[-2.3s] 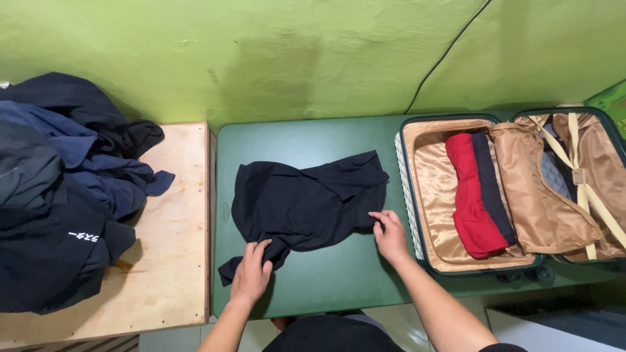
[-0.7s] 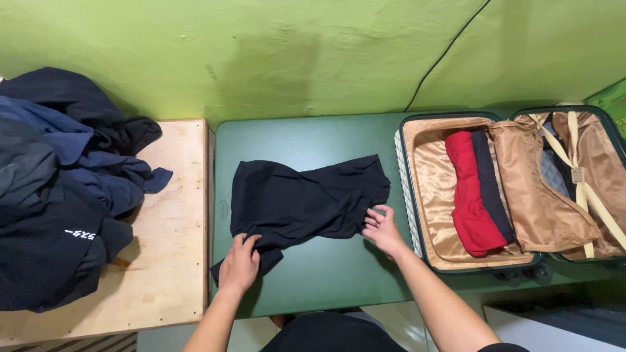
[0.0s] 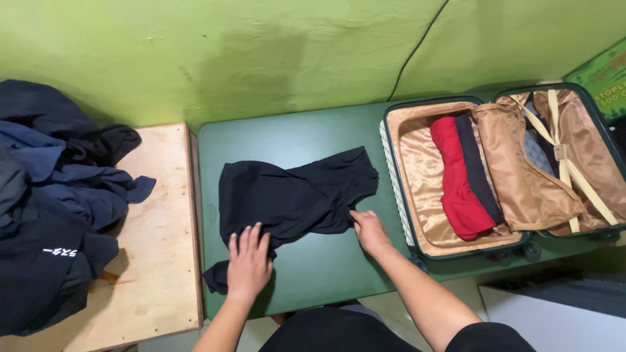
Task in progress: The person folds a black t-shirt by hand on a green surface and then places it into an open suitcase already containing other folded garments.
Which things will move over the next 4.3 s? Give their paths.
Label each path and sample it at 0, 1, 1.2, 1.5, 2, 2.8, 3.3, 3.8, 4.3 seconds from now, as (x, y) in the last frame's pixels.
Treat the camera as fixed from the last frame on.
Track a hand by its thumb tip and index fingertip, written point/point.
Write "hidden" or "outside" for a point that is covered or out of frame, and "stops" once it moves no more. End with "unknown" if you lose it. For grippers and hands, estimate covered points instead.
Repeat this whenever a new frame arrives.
black t-shirt: (291, 200) (295, 199) (296, 199) (294, 199) (296, 201) (303, 210) (305, 206) (304, 200) (304, 188)
left hand: (268, 259)/(265, 232) (314, 243)/(325, 215) (318, 243)/(325, 214) (316, 221)/(331, 193) (312, 207)/(329, 188) (310, 201)/(330, 181) (303, 192)/(324, 172) (300, 179)/(319, 160) (297, 166)/(316, 146)
right hand: (356, 223)/(351, 211) (358, 225)/(359, 217) (358, 220)/(358, 214) (357, 222)/(357, 217) (359, 229)/(361, 226) (377, 242)/(376, 241) (384, 244)/(385, 242) (379, 247)/(387, 244) (370, 248)/(381, 240)

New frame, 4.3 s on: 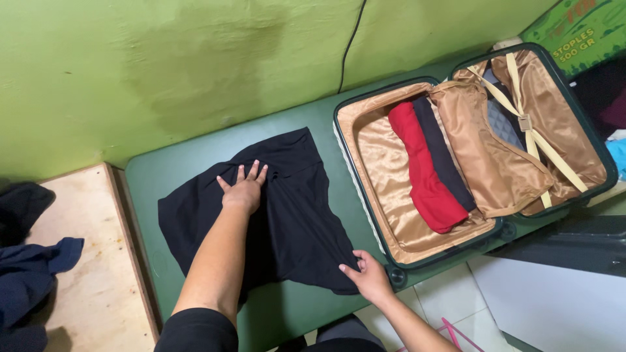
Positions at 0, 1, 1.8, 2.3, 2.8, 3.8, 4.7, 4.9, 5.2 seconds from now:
left hand: (246, 194)/(265, 166) (250, 176)/(264, 153) (274, 294)/(287, 274) (273, 301)/(285, 273) (270, 299)/(283, 270) (272, 297)/(283, 271) (296, 340)/(315, 313) (296, 341)/(314, 317) (294, 341)/(312, 318)
right hand: (342, 267)/(353, 254) (347, 253)/(355, 240) (324, 289)/(322, 276) (314, 275)/(316, 270) (315, 313)/(316, 306) (313, 318)/(319, 312) (348, 300)/(344, 255) (352, 301)/(345, 252) (350, 299)/(358, 256)

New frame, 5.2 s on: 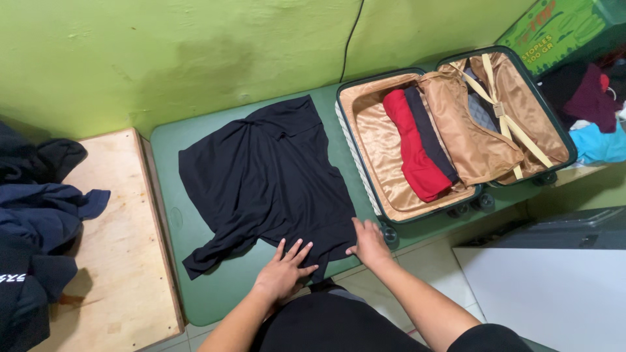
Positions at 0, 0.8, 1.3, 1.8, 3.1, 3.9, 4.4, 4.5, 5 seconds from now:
black t-shirt: (267, 183) (268, 181) (271, 184) (268, 190) (270, 188) (263, 194) (258, 194) stops
left hand: (300, 287)/(316, 268) (299, 290)/(316, 266) (299, 289)/(317, 269) (299, 288)/(313, 264) (201, 258)/(199, 244) (145, 260)/(150, 233) (114, 277)/(124, 250) (116, 280)/(122, 255) (144, 314)/(146, 297)
right hand: (349, 254)/(355, 218) (348, 249)/(351, 236) (366, 248)/(363, 235) (361, 249)/(362, 236) (279, 242)/(266, 228) (282, 243)/(269, 228) (283, 245)/(268, 232) (283, 245)/(268, 232) (283, 244)/(272, 236)

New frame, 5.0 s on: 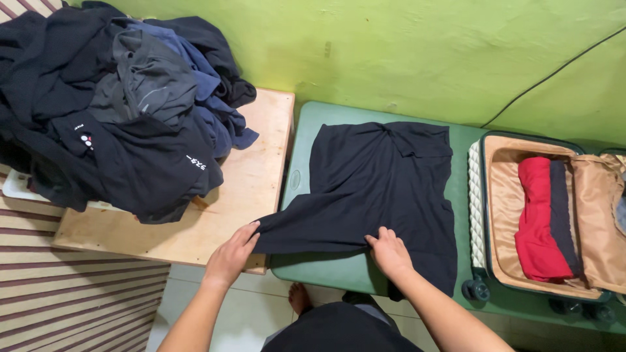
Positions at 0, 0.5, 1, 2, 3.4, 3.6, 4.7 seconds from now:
black t-shirt: (377, 198) (374, 199) (370, 195) (371, 182) (365, 182) (363, 182) (359, 176)
left hand: (250, 245)/(257, 233) (242, 251)/(255, 235) (254, 225)/(256, 218) (329, 141)/(311, 126) (321, 123)/(320, 112) (322, 120)/(319, 113) (295, 130)/(282, 116)
right hand: (375, 249)/(366, 237) (374, 253)/(365, 235) (364, 254)/(367, 234) (356, 213)/(355, 191) (356, 211)/(353, 193) (357, 202)/(355, 184) (357, 203)/(357, 187)

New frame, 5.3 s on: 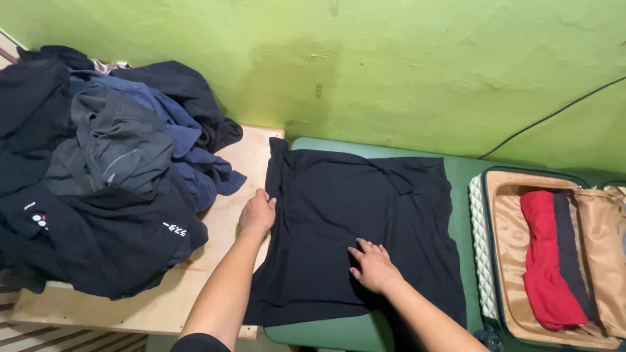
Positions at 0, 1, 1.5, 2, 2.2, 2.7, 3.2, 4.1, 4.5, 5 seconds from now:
black t-shirt: (352, 238) (348, 240) (353, 245) (354, 247) (356, 249) (359, 254) (362, 259) (361, 264) stops
left hand: (273, 200)/(265, 200) (262, 222)/(249, 204) (282, 309)/(279, 268) (276, 318)/(273, 279) (274, 322)/(273, 281) (272, 329)/(270, 284) (274, 333)/(271, 286) (271, 335)/(272, 289) (271, 338)/(271, 289) (271, 342)/(271, 289)
right hand: (353, 270)/(351, 248) (357, 279)/(354, 254) (399, 292)/(407, 265) (408, 312)/(421, 278) (412, 318)/(424, 283) (416, 329)/(429, 291) (420, 336)/(433, 298) (429, 330)/(443, 300) (429, 336)/(447, 306) (431, 336)/(448, 306)

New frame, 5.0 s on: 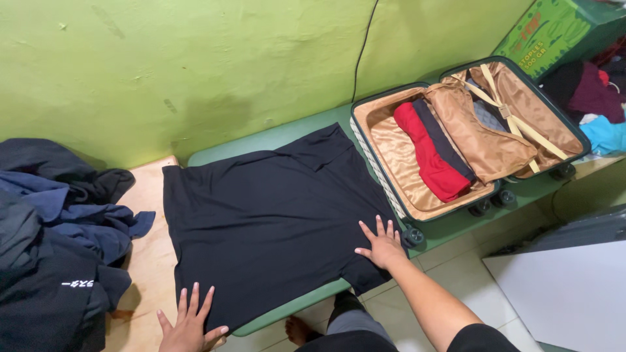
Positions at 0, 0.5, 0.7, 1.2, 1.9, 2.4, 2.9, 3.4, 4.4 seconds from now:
black t-shirt: (280, 227) (278, 227) (278, 228) (277, 223) (270, 206) (267, 192) (271, 194) (278, 197) (277, 191)
left hand: (228, 332)/(210, 290) (258, 284)/(249, 247) (287, 248)/(278, 214) (331, 188)/(323, 160) (334, 169)/(328, 128) (330, 153)/(326, 112) (330, 146)/(321, 117) (275, 165)/(263, 140) (244, 162)/(228, 137)
right hand: (356, 251)/(361, 221) (358, 247)/(363, 220) (359, 242)/(366, 215) (363, 236)/(368, 210) (355, 227)/(358, 201) (352, 217)/(354, 190) (351, 209)/(355, 184) (312, 171)/(314, 146) (309, 165)/(304, 125)

